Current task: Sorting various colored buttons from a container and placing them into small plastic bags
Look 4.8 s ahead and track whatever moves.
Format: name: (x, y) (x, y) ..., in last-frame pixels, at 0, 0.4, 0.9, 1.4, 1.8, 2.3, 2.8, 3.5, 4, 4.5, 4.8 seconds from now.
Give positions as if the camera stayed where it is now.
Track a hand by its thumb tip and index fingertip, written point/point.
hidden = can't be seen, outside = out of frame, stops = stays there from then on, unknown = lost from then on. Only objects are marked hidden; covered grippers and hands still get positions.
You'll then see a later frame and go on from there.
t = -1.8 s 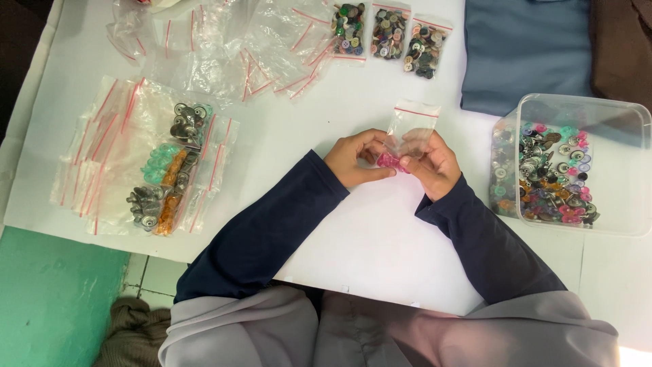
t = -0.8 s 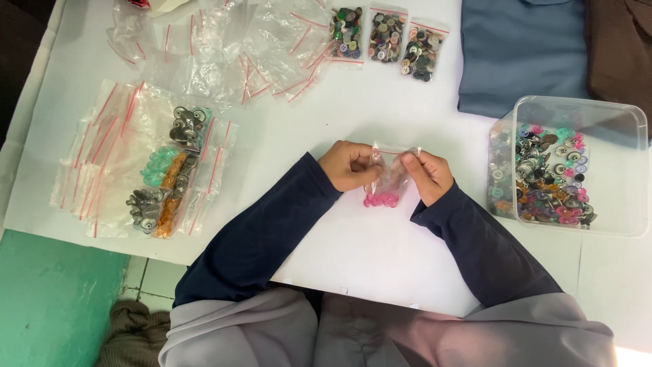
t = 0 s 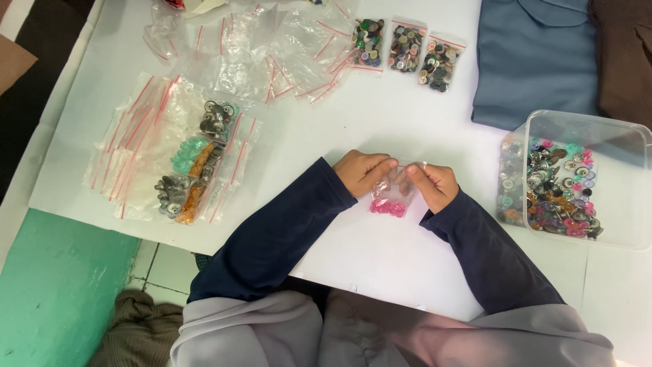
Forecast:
small zip bag of pink buttons: (392, 191) (383, 183) (243, 183) (162, 197) (165, 188) (172, 188) (182, 183) (181, 185) (179, 188) (174, 189) (174, 186)
left hand: (394, 162)/(390, 175) (368, 164)/(373, 182) (230, 208)/(224, 207) (114, 221)/(47, 210) (169, 225)/(144, 211) (184, 211)/(152, 197) (184, 210)/(157, 195) (185, 208)/(160, 194) (184, 208)/(165, 205) (182, 209)/(160, 204) (175, 206)/(161, 194)
right hand: (398, 164)/(409, 194) (388, 182)/(382, 175) (262, 208)/(248, 163) (148, 195)/(147, 188) (186, 176)/(156, 178) (190, 172)/(177, 170) (190, 167)/(174, 161) (192, 174)/(159, 161) (186, 167)/(185, 169) (183, 177)/(165, 161) (178, 174)/(159, 168)

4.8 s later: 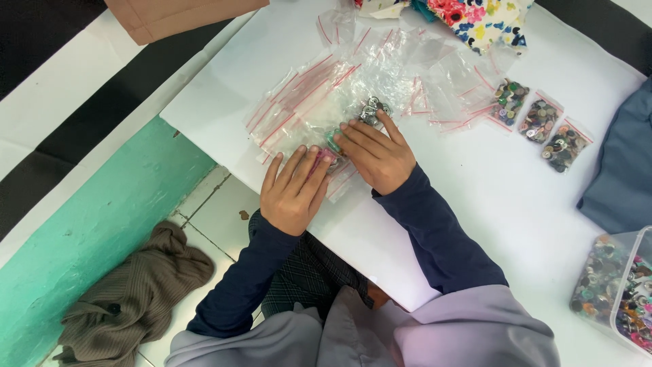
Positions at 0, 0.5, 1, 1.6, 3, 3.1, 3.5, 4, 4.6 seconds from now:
small zip bag of pink buttons: (319, 153) (304, 154) stops
left hand: (327, 172)/(331, 157) (396, 224)/(398, 214) (455, 236)/(462, 217) outside (608, 330)/(639, 296) (576, 324)/(634, 289) (579, 291)/(600, 284) (601, 332)/outside (583, 282)/(597, 284)
right hand: (342, 146)/(334, 135) (383, 169)/(382, 155) (474, 232)/(476, 221) outside (614, 303)/(643, 291) (583, 322)/(640, 283) (584, 313)/(603, 295) (592, 315)/outside (584, 309)/(601, 292)

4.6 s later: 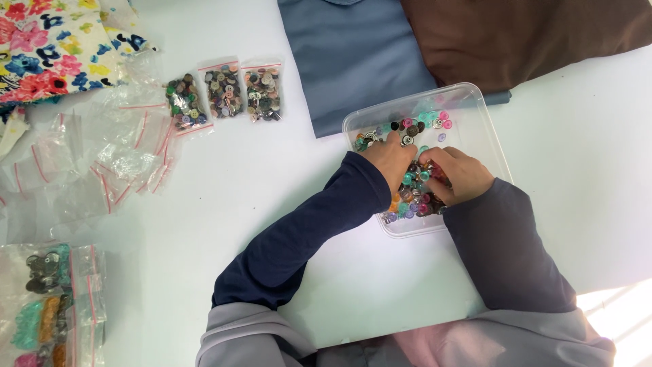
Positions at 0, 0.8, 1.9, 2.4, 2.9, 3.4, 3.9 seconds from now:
left hand: (393, 172)/(402, 164) (397, 169)/(406, 151) (393, 170)/(414, 139) (408, 191)/(399, 179) (407, 161)/(401, 165) (411, 149)/(420, 141) (415, 146)/(432, 125)
right hand: (423, 183)/(420, 158) (423, 175)/(421, 154) (425, 167)/(421, 151) (413, 195)/(417, 171) (432, 169)/(429, 156) (415, 190)/(412, 175) (436, 156)/(427, 144)

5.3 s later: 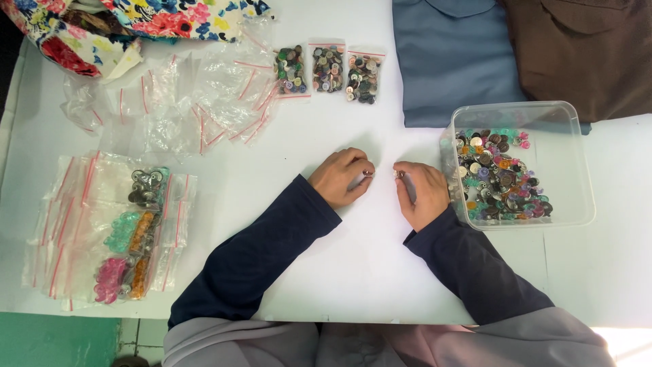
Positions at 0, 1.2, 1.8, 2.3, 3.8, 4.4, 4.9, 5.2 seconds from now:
shiny pale green button: (369, 172) (365, 166) (371, 164) (371, 169) (392, 163) stops
shiny pale green button: hidden hidden hidden hidden hidden (507, 163) (408, 145) (341, 157)
shiny pale green button: hidden hidden hidden hidden hidden (517, 162) (530, 149) (440, 197)
left hand: (371, 177)/(371, 170) (363, 171)/(363, 170) (368, 171)/(369, 169) (370, 174)/(370, 166) (469, 172)/(464, 183) (498, 163)/(503, 164) (408, 154)/(415, 137) (342, 163)/(341, 151)
right hand: (398, 178)/(395, 168) (392, 191)/(395, 165) (391, 193)/(394, 166) (394, 196)/(395, 169) (503, 173)/(505, 169) (527, 155)/(519, 153) (529, 152)/(548, 136) (435, 197)/(438, 196)

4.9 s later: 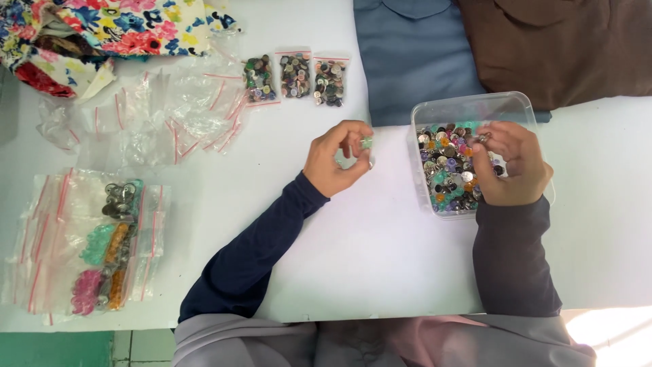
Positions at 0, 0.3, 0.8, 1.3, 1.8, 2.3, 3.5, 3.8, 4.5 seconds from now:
shiny pale green button: (369, 162) (369, 162) (354, 163) (343, 164) (333, 165) hidden (336, 166) stops
shiny pale green button: (366, 144) (308, 159) (285, 167) stops
shiny pale green button: (481, 140) (403, 192) (312, 174) (310, 167) stops
left hand: (367, 152)/(369, 135) (309, 166)/(308, 154) (286, 174)/(288, 161) (285, 177)/(285, 164) (287, 179)/(286, 166) (351, 188)/(353, 169) (431, 162)/(430, 160) (444, 149)/(444, 149) (440, 166)/(431, 169)
right hand: (479, 142)/(493, 126) (396, 192)/(397, 191) (308, 176)/(307, 170) (305, 171)/(308, 162) (330, 168)/(328, 159) (360, 212)/(357, 201) (449, 177)/(449, 165) (471, 152)/(471, 144) (455, 179)/(450, 155)

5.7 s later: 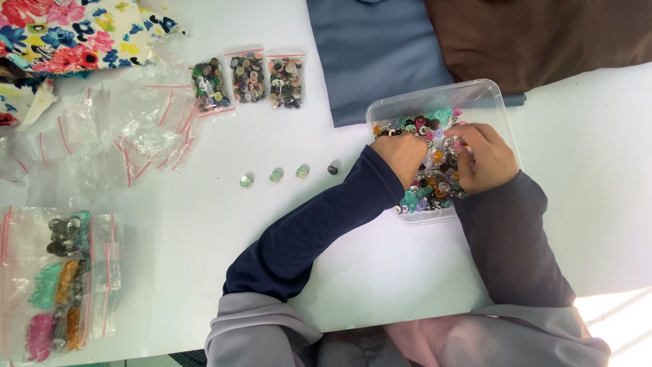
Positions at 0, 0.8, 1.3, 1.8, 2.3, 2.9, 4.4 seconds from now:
shiny pale green button: hidden hidden (412, 137) (313, 196) (303, 206) (308, 190) (300, 184)
shiny silvery green button: hidden (439, 153) (455, 150) (454, 131) (318, 215) (337, 179) (332, 179)
left hand: (413, 149)/(409, 165) (419, 150)/(422, 145) (412, 143)/(420, 128) (307, 202)/(307, 193) (292, 214)/(290, 210) (299, 201)/(301, 200) (405, 142)/(411, 128)
right hand: (461, 147)/(445, 133) (454, 162)/(440, 151) (462, 159)/(457, 153) (451, 133)/(462, 136) (305, 227)/(307, 227) (328, 190)/(327, 186) (417, 164)/(413, 131)

